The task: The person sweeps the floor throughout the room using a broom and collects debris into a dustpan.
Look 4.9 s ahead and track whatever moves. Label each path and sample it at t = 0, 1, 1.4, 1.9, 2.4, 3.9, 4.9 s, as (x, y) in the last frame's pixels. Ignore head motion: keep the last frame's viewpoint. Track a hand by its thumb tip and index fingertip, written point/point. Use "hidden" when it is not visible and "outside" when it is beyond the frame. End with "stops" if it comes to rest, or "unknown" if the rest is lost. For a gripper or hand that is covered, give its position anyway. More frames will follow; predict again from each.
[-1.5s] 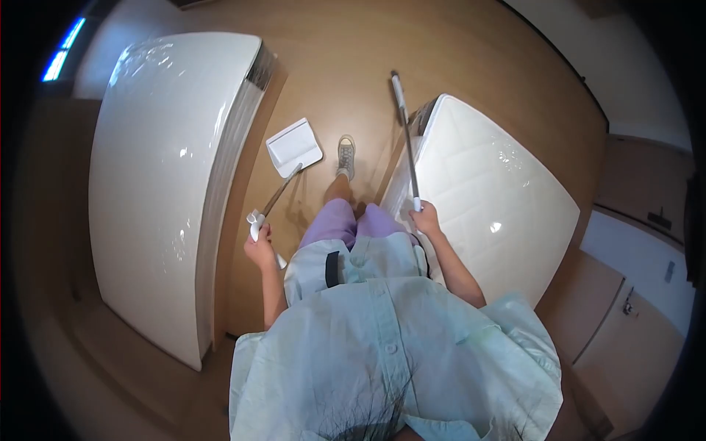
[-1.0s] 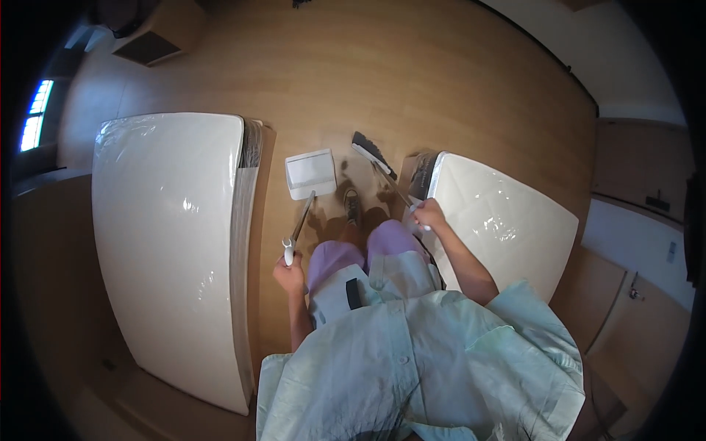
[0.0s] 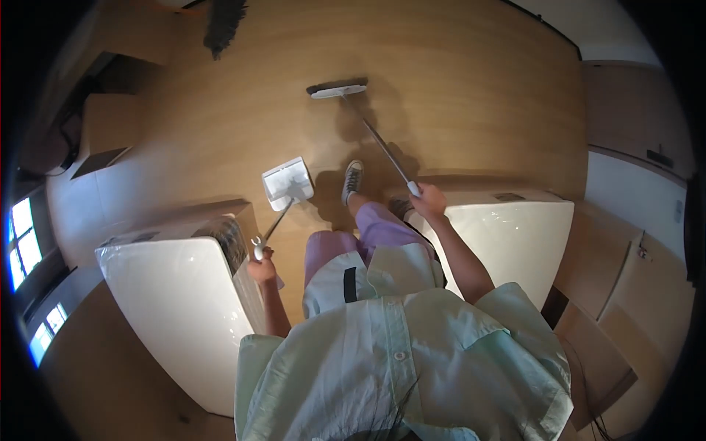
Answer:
white long-handled dustpan: (288, 184) (287, 41) (277, 49) (284, 34) (284, 17) outside outside
white broom with dark bristles and metal handle: (339, 90) (374, 3) (275, 31) outside outside outside outside
left hand: (270, 251)/(269, 252) (271, 73)/(263, 79) (252, 84)/(247, 92) (255, 89)/(250, 96) (248, 63)/(240, 67) outside (238, 1)/(232, 11)
right hand: (413, 197)/(417, 193) (398, 74)/(402, 78) (341, 64)/(347, 64) outside outside outside outside

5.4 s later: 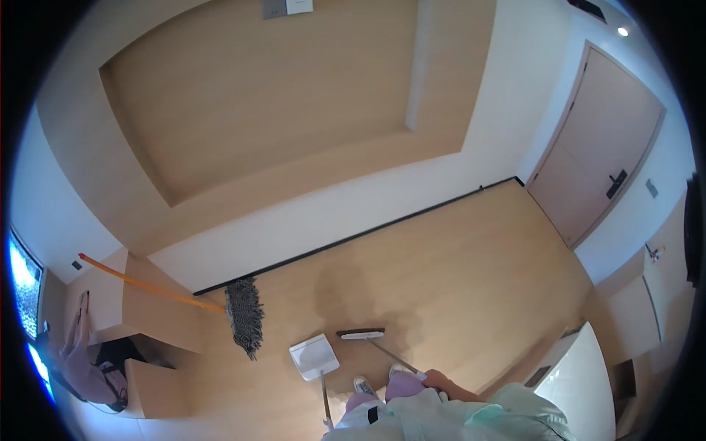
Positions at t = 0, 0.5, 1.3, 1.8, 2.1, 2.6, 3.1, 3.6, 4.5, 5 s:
white long-handled dustpan: (314, 357) (332, 370) (360, 410) (356, 406) (358, 410) (363, 409) (364, 408) (362, 405) (357, 399) (357, 389)
white broom with dark bristles and metal handle: (362, 335) (395, 360) (428, 393) hidden hidden hidden (428, 390) (428, 388) (438, 370) (470, 362)
left hand: (339, 422)/(337, 424) (341, 421)/(340, 421) outside (351, 438)/(353, 436) outside/(357, 440) outside outside outside outside outside
right hand: (424, 383)/(425, 379) (455, 406)/(458, 402) outside unknown

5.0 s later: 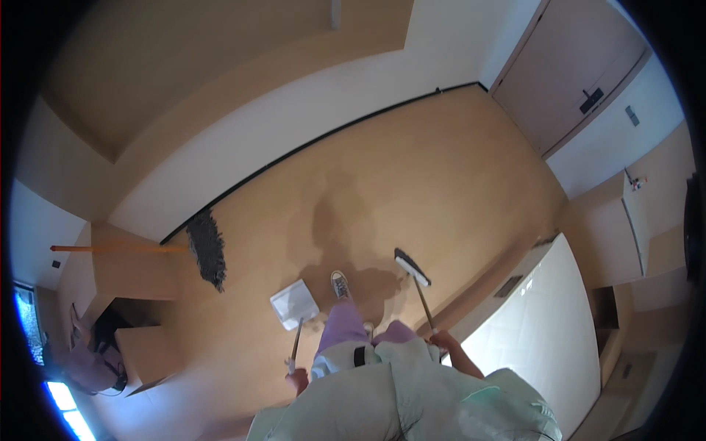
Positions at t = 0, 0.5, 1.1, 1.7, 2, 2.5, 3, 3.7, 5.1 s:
white long-handled dustpan: (295, 305) (287, 290) (289, 228) (314, 185) (303, 172) (283, 178) (284, 182) (356, 186) (400, 147)
white broom with dark bristles and metal handle: (413, 269) (437, 237) (432, 200) (429, 160) (377, 115) (263, 106) (222, 154) (263, 153) (376, 97)
left hand: (301, 368)/(301, 370) (252, 341)/(246, 331) (268, 272)/(259, 267) (305, 227)/(297, 229) (308, 203)/(297, 206) (305, 204)/(298, 210) (330, 177)/(324, 188) (392, 170)/(391, 177) (447, 158)/(444, 164)
right hand: (429, 346)/(434, 342) (496, 212)/(498, 211) (425, 236)/(422, 239) (436, 150)/(439, 150) (373, 124)/(377, 123) (295, 106)/(296, 106) (268, 117)/(268, 121) (298, 117)/(299, 121) (421, 89)/(417, 91)

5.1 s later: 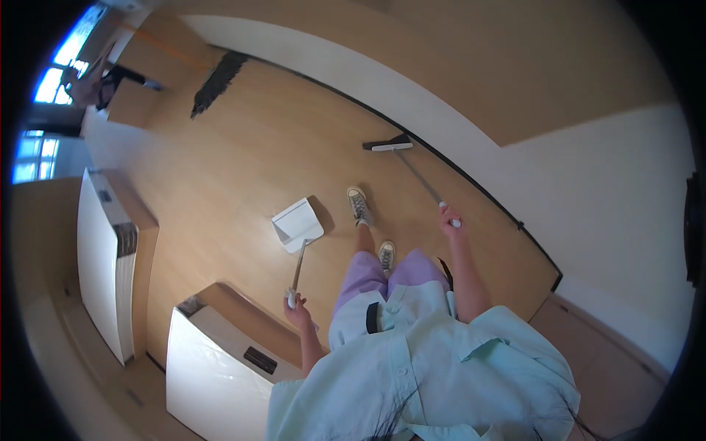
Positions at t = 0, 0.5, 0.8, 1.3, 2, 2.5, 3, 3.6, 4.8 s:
white long-handled dustpan: (298, 225) (324, 252) (336, 259) (370, 255) (322, 257) (250, 277) (221, 281) (172, 257) (107, 220)
white broom with dark bristles and metal handle: (389, 146) (435, 245) (448, 266) (385, 238) (376, 226) (362, 234) (272, 216) (171, 268) (95, 218)
left hand: (298, 297)/(290, 293) (300, 305)/(293, 297) (307, 301)/(303, 290) (344, 277)/(341, 264) (300, 313)/(295, 305) (273, 328)/(266, 325) (255, 322)/(247, 320) (214, 300)/(204, 295) (123, 243)/(120, 244)
right hand: (453, 214)/(446, 209) (465, 314)/(461, 312) (440, 330)/(442, 329) (392, 307)/(397, 306) (423, 306)/(420, 304) (397, 285)/(398, 286) (330, 260)/(331, 265) (223, 266)/(227, 264) (113, 213)/(113, 217)

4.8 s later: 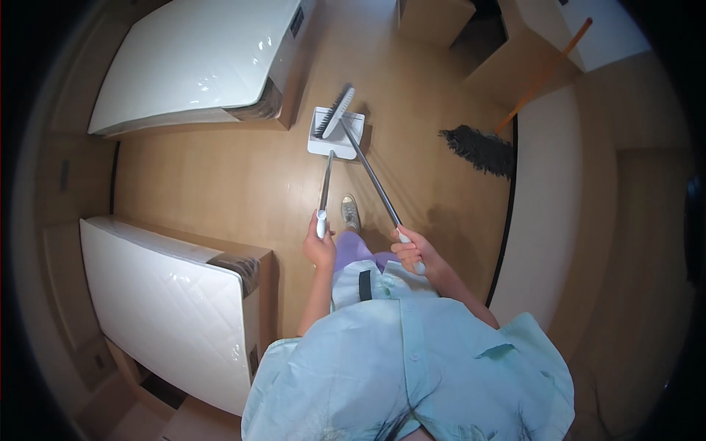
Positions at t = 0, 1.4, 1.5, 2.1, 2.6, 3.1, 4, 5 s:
white long-handled dustpan: (335, 136) outside outside outside outside outside outside outside
white broom with dark bristles and metal handle: (336, 112) outside outside outside outside outside outside outside
left hand: (326, 228)/(316, 214) (335, 1)/outside outside outside outside outside outside outside
right hand: (402, 230)/(398, 239) outside outside outside outside outside outside outside

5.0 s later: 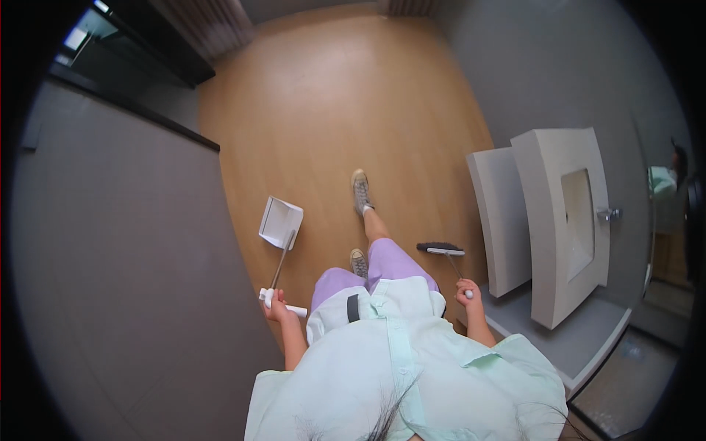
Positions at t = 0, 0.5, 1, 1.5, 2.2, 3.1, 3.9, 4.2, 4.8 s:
white long-handled dustpan: (280, 224) (237, 155) (136, 100) (115, 271) (198, 358) (209, 403) outside outside outside
white broom with dark bristles and metal handle: (442, 250) (411, 142) (265, 12) (142, 115) (150, 361) (180, 394) outside outside outside
left hand: (278, 292)/(270, 292) (239, 201)/(229, 206) (137, 134)/(133, 144) (153, 277)/(150, 287) (221, 350)/(223, 357) (208, 391)/(213, 395) (226, 431)/(231, 435) outside outside
right hand: (466, 277)/(464, 276) (416, 117)/(419, 118) (259, 20)/(261, 15) (183, 105)/(184, 104) (128, 311)/(129, 309) (153, 366)/(151, 365) (189, 429)/(190, 428) (195, 437)/(196, 436) outside

